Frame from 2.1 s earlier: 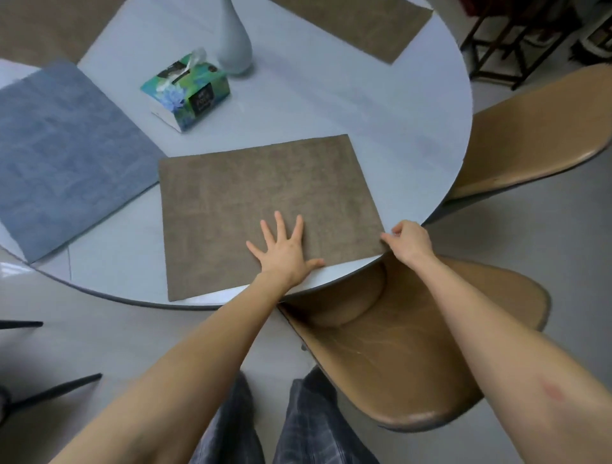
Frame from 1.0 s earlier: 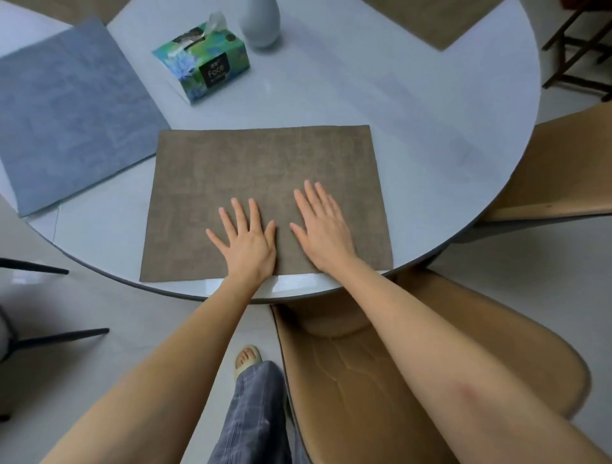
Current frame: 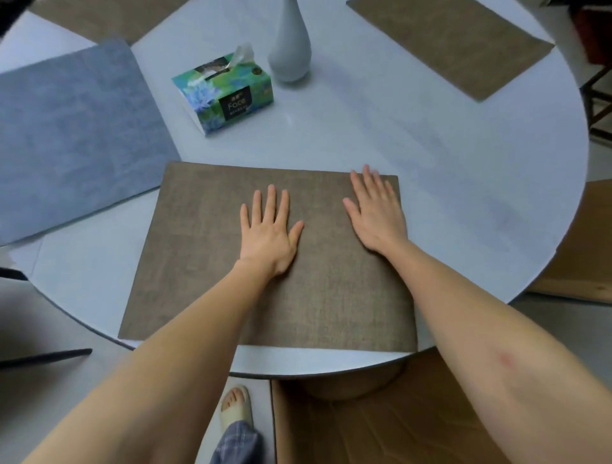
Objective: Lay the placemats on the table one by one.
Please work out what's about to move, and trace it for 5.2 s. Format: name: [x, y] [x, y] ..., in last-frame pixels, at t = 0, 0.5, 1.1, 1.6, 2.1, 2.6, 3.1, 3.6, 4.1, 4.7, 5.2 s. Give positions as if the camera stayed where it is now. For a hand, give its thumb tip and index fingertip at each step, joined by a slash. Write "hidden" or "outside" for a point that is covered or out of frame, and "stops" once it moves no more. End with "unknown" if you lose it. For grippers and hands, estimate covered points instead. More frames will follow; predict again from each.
brown placemat: [451, 40] [451, 40] [451, 40] [451, 40] [451, 40] [451, 40] [451, 40] [451, 40] [457, 29] [501, 58] [489, 127]
left hand: [300, 220]/[283, 189] [224, 183]/[225, 163] [188, 254]/[174, 219] [183, 283]/[174, 245] [488, 359]/[451, 324] outside outside/[581, 132] [525, 147]/[488, 129] [514, 164]/[479, 142] [596, 90]/[521, 112] [555, 146]/[539, 129]
right hand: [347, 198]/[357, 171] [240, 227]/[257, 200] [236, 230]/[254, 202] [267, 301]/[280, 265] outside outside outside [546, 87]/[536, 75] [487, 86]/[477, 85] [546, 32]/[557, 35] [587, 65]/[549, 64]

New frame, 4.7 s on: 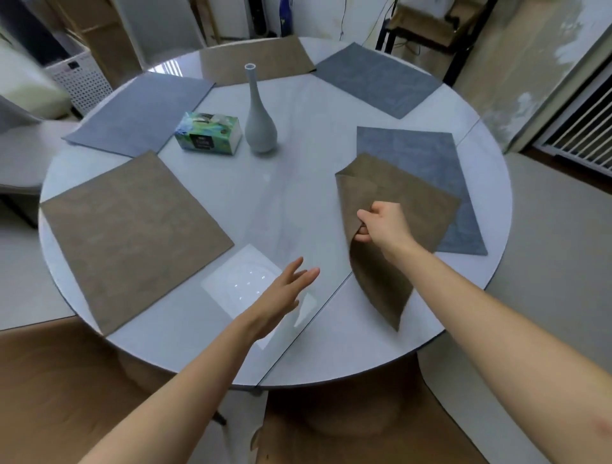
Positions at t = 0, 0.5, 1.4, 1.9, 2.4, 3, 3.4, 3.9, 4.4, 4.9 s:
brown placemat: [392, 225] [296, 254] [320, 264] [327, 283] [326, 289] [322, 290] [317, 291] [323, 292] [326, 284] [329, 283]
left hand: [318, 267]/[306, 256] [233, 271]/[242, 255] [239, 288]/[234, 276] [224, 321]/[232, 304] [232, 336]/[233, 310] [232, 337]/[221, 319] [322, 348]/[305, 297] [377, 348]/[345, 295] stops
right hand: [360, 213]/[353, 218] [277, 232]/[281, 220] [364, 308]/[340, 266] [359, 342]/[350, 334] [362, 355]/[354, 338] [361, 363]/[353, 336] [400, 314]/[413, 300] [427, 306]/[435, 312] [426, 292]/[430, 295] [425, 289]/[429, 295]

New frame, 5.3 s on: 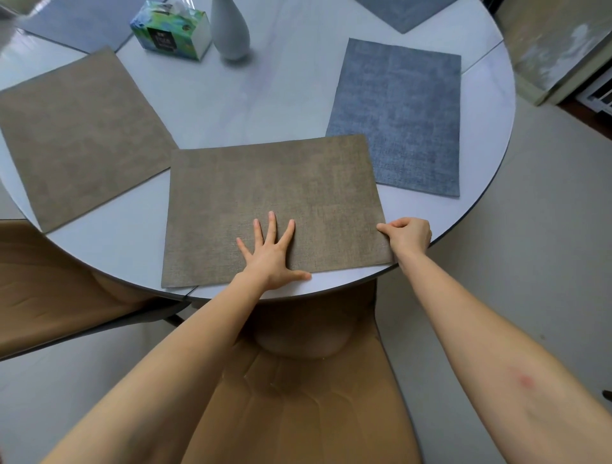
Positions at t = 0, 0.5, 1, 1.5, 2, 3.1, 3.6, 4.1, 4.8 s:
left hand: [312, 276]/[292, 218] [276, 236]/[265, 215] [255, 210]/[253, 206] [225, 176]/[224, 153] [202, 218]/[183, 195] [183, 246]/[171, 221] [168, 264]/[166, 236] [247, 199]/[239, 170] [380, 220]/[324, 182]
right hand: [378, 223]/[383, 229] [295, 239]/[301, 209] [303, 209]/[322, 181] [240, 194]/[252, 169] [239, 194]/[252, 169] [216, 240]/[222, 212] [216, 243]/[221, 214] [316, 189]/[326, 179] [384, 179]/[378, 155]

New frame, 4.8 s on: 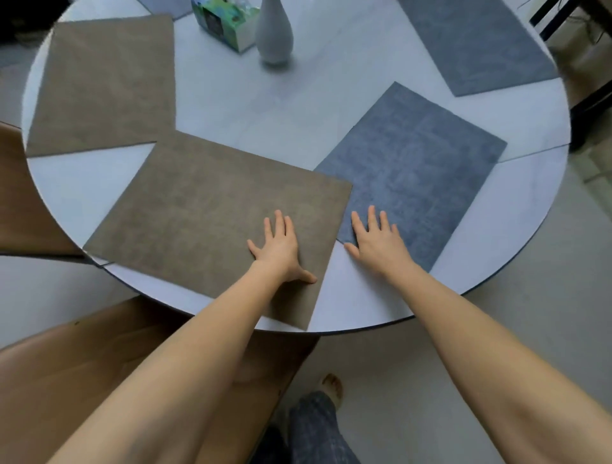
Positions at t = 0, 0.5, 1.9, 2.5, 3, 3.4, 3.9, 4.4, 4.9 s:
blue placemat: [413, 172] [433, 193] [469, 227] [469, 227] [472, 240] [470, 235] [458, 195] [448, 173] [447, 171]
left hand: [317, 280]/[284, 216] [316, 281]/[284, 217] [290, 271]/[244, 206] [286, 267]/[244, 208] [399, 199]/[390, 184] [416, 179]/[413, 171] [390, 149]/[390, 147] [386, 145]/[376, 137] [483, 189]/[440, 177]
right hand: [348, 240]/[357, 212] [411, 249]/[405, 214] [299, 196]/[301, 168] [354, 202]/[361, 178] [495, 171]/[477, 152] [513, 165]/[500, 152] [477, 98]/[461, 100] [451, 94]/[435, 96] [483, 175]/[461, 153]

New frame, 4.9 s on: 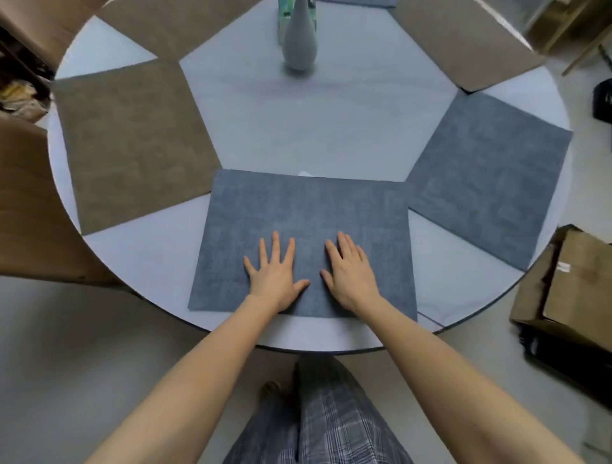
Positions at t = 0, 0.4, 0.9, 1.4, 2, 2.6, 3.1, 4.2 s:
blue placemat: [308, 241] [307, 244] [309, 251] [308, 257] [309, 250] stops
left hand: [310, 278]/[290, 237] [285, 309]/[293, 277] [274, 312]/[291, 284] [274, 321]/[292, 291] [296, 287]/[288, 256] [308, 261]/[292, 234] [332, 228]/[324, 201] [239, 272]/[220, 247]
right hand: [322, 268]/[331, 238] [343, 309]/[339, 285] [368, 335]/[358, 325] [369, 339]/[358, 327] [307, 290]/[315, 263] [379, 273]/[396, 248] [374, 212]/[393, 190] [286, 223]/[300, 198]

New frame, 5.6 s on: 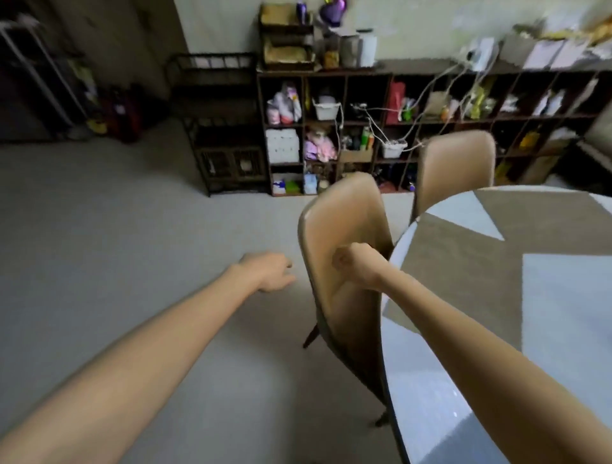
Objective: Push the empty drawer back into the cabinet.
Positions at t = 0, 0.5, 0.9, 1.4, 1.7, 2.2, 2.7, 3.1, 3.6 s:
left hand: [296, 274]/[289, 264] [194, 170]/[192, 165] [180, 130]/[180, 130] [193, 108]/[192, 112] [194, 110]/[195, 115] [191, 112]/[195, 115] [190, 109]/[201, 114] [194, 104]/[203, 108] [191, 96]/[203, 105]
right hand: [335, 259]/[334, 267] [242, 166]/[247, 172] [232, 121]/[236, 127] [232, 101]/[231, 105] [233, 105]/[233, 112] [233, 112]/[228, 114] [237, 112]/[231, 116] [238, 102]/[232, 105] [239, 95]/[234, 102]

